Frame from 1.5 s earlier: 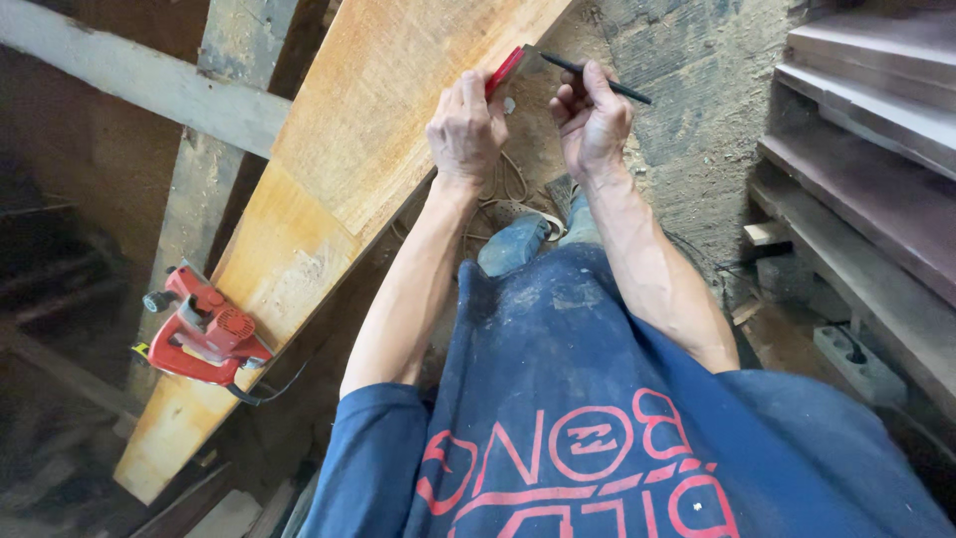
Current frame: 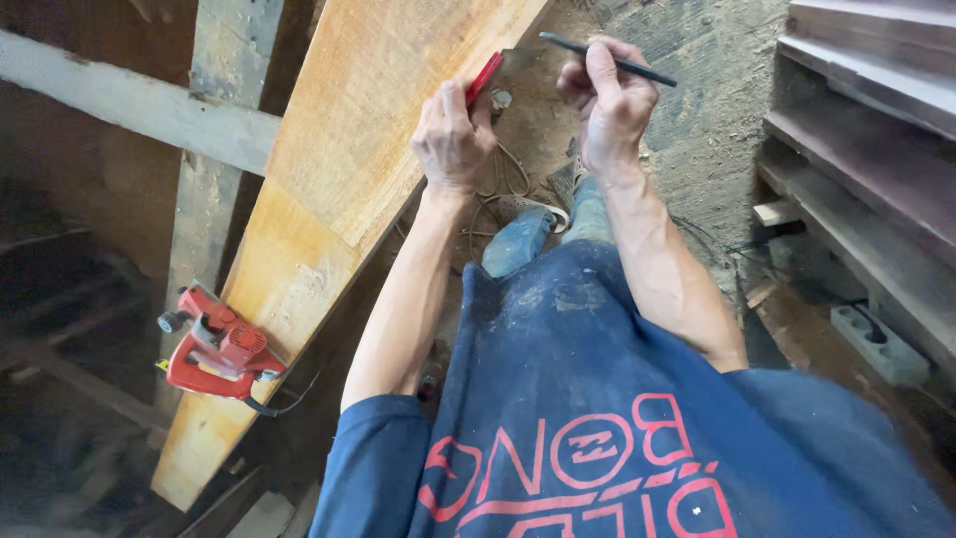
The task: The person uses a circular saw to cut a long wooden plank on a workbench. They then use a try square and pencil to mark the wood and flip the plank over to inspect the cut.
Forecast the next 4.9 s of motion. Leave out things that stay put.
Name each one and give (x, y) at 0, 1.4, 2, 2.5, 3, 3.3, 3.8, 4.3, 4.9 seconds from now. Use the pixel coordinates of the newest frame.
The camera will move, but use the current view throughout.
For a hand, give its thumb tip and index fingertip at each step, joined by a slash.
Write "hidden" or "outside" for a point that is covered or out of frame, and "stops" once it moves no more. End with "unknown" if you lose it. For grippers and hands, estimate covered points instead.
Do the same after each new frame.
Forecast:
try square with red handle: (487, 75) (484, 73) (461, 78) (476, 41) (487, 43) (485, 44) (488, 41) (450, 74) (314, 211)
black pencil: (609, 60) (590, 66) (623, 119) (575, 55) (625, 34) (580, 18) outside (627, 45) (451, 125)
left hand: (482, 93)/(468, 83) (480, 91)/(468, 86) (492, 139)/(469, 149) (505, 136)/(485, 69) (514, 129)/(498, 60) (513, 130)/(499, 59) (516, 128)/(500, 56) (470, 149)/(451, 112) (334, 246)/(339, 240)
right hand: (595, 53)/(590, 50) (575, 43)/(583, 48) (577, 150)/(573, 147) (519, 88)/(551, 101) (615, 17)/(596, 47) (541, 13)/(542, 15) (516, 9)/(512, 14) (586, 59)/(582, 63) (422, 145)/(431, 135)

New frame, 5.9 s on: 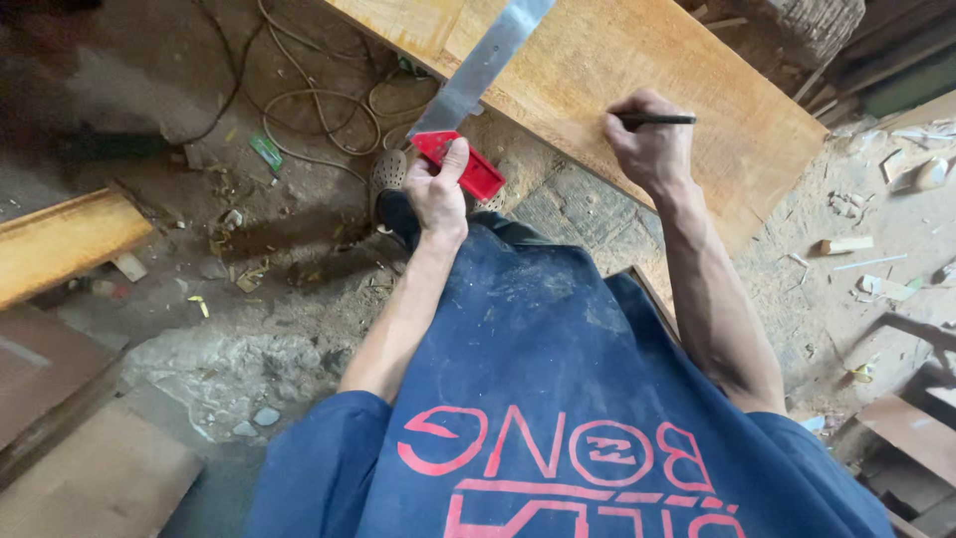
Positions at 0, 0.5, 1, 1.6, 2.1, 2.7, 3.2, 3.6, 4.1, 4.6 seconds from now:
try square with red handle: (460, 99) (519, 72) (519, 50) (530, 33) (554, 77) (556, 8) (567, 10) (563, 14) (578, 14) (577, 8)
black pencil: (654, 118) (649, 77) (539, 40) (492, 86) (642, 20) (657, 181) (646, 157) (687, 193) (632, 124) (684, 193)
left hand: (459, 145)/(455, 143) (520, 115)/(517, 124) (518, 111)/(515, 118) (521, 111)/(512, 122) (537, 128)/(522, 129) (532, 24)/(529, 29) (543, 33)/(533, 33) stops
right hand: (604, 120)/(610, 119) (601, 80)/(596, 63) (502, 61)/(506, 59) (474, 88)/(478, 81) (603, 21)/(602, 26) (637, 154)/(643, 148) (635, 130)/(633, 143) (662, 162)/(664, 171) (616, 102)/(616, 103) (655, 170)/(653, 172)

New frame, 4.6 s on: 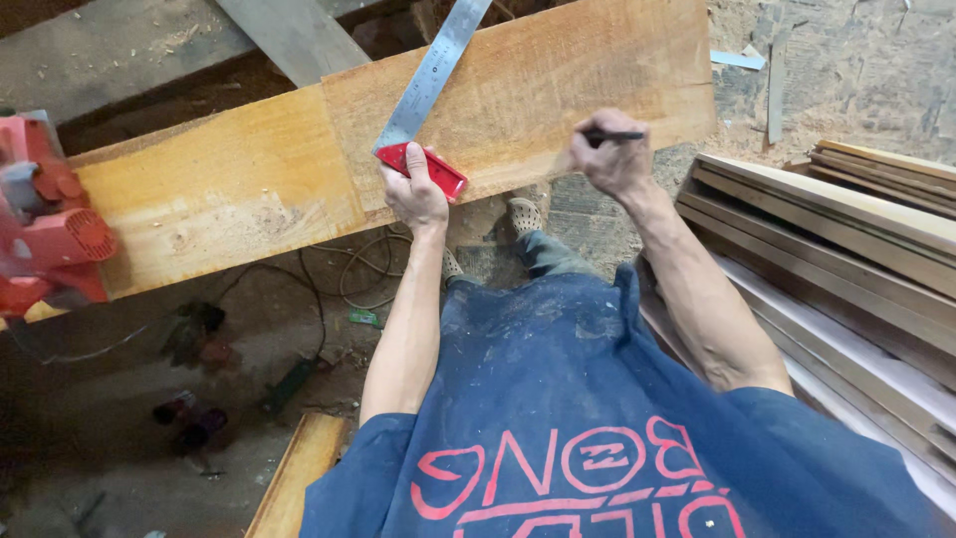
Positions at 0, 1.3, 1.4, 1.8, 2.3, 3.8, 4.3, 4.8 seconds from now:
try square with red handle: (415, 108) (319, 244) (315, 258) (376, 254) (606, 271) (519, 237) (532, 244) (544, 249)
black pencil: (612, 134) (344, 240) (342, 259) (417, 264) (625, 307) (525, 256) (537, 267) (566, 266)
red electric planer: (45, 221) outside (4, 231) (66, 272) (448, 361) (485, 204) (485, 212) (485, 212)
left hand: (410, 148)/(405, 147) (69, 260)/outside (61, 256)/outside (129, 307)/(77, 276) (400, 414)/(397, 380) (482, 226)/(467, 222) (481, 266)/(476, 257) (443, 249)/(439, 246)
right hand: (573, 142)/(574, 143) (350, 281)/(368, 280) (349, 298)/(371, 294) (397, 300)/(430, 303) (568, 304)/(585, 332) (516, 260)/(522, 271) (517, 268)/(523, 282) (535, 276)/(548, 295)

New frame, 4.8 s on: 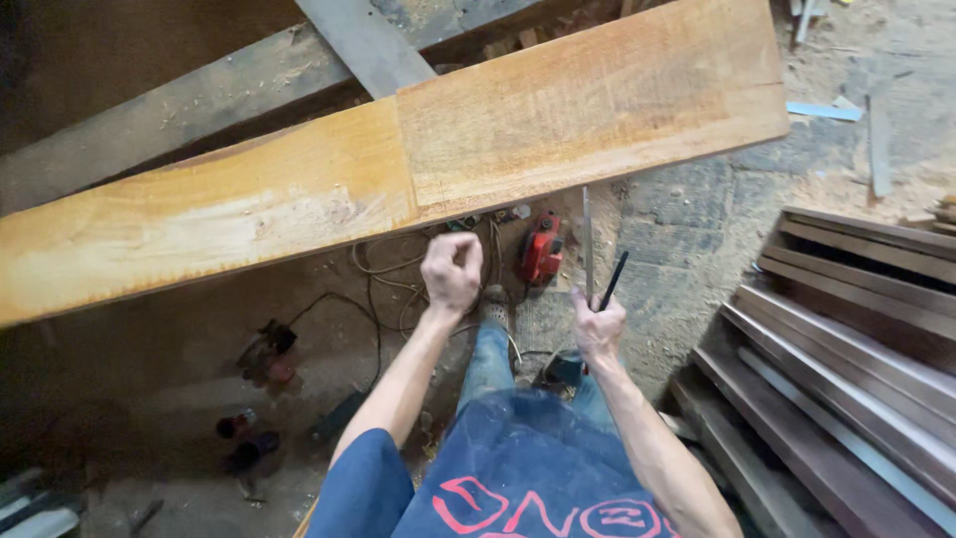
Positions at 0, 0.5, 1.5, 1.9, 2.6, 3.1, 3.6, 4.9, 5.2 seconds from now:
try square with red handle: (589, 262) (576, 319) (559, 100) (590, 92) (590, 81) (571, 83) (557, 96) (446, 177) (462, 219)
black pencil: (612, 281) (624, 281) (597, 209) (606, 207) (618, 186) (610, 246) (603, 301) (555, 193) (592, 238)
short wooden board: (595, 102) (595, 102) (595, 102) (595, 102) (595, 102) (595, 102) (595, 102) (612, 119) (598, 145)
left hand: (476, 245)/(472, 242) (475, 218)/(475, 167) (573, 198)/(614, 139) (561, 184)/(615, 134) (579, 183)/(616, 138) (576, 188)/(616, 141) (532, 144)/(523, 108) (448, 117)/(442, 93) (453, 166)/(450, 152)
right hand: (578, 290)/(591, 312) (584, 275)/(590, 303) (616, 210)/(612, 204) (610, 170)/(603, 162) (615, 155)/(613, 141) (537, 194)/(529, 179) (606, 294)/(592, 300) (505, 193)/(520, 218) (548, 222)/(548, 254)

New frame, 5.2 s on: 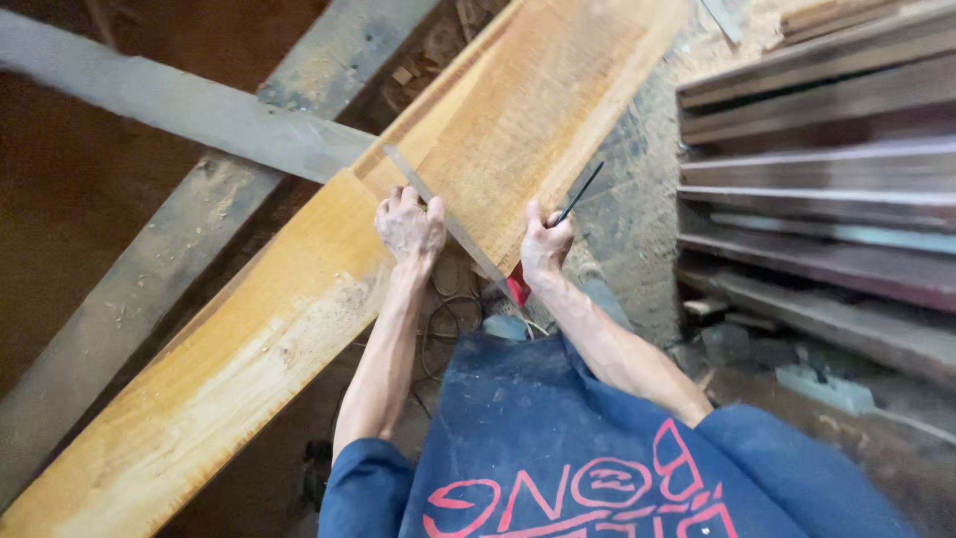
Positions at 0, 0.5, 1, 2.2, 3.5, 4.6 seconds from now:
try square with red handle: (466, 242) (696, 297) (750, 289) (690, 224) (393, 451) (269, 524)
black pencil: (577, 194) (708, 266) (722, 272) (706, 237) (426, 387) (301, 477)
short wooden board: (530, 120) (671, 185) (670, 231) (725, 192) hidden hidden
left hand: (434, 202)/(422, 193) (616, 276)/(613, 271) (685, 286)/(686, 288) (656, 227)/(656, 231) (426, 449)/(439, 427) (322, 507)/(330, 475)
right hand: (532, 203)/(548, 229) (664, 263)/(676, 293) (683, 273)/(683, 279) (709, 250)/(684, 253) (440, 405)/(463, 388) (304, 486)/(317, 461)

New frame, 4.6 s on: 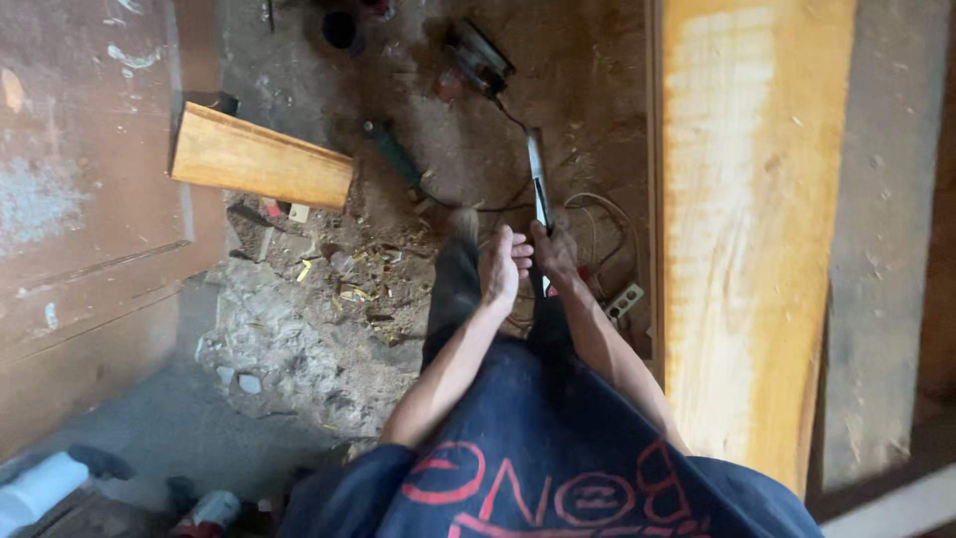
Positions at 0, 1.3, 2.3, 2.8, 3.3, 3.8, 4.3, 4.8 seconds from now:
try square with red handle: (539, 202) (413, 100) hidden hidden hidden hidden hidden hidden
long wooden planks: (747, 224) (747, 224) (727, 51) outside outside outside hidden hidden
left hand: (503, 229)/(523, 240) (470, 105)/(474, 121) outside outside outside outside unknown
right hand: (535, 217)/(543, 225) (531, 136)/(543, 132) (832, 6)/(790, 75) (834, 23)/(786, 95) outside/(767, 89) outside/(872, 63) outside unknown

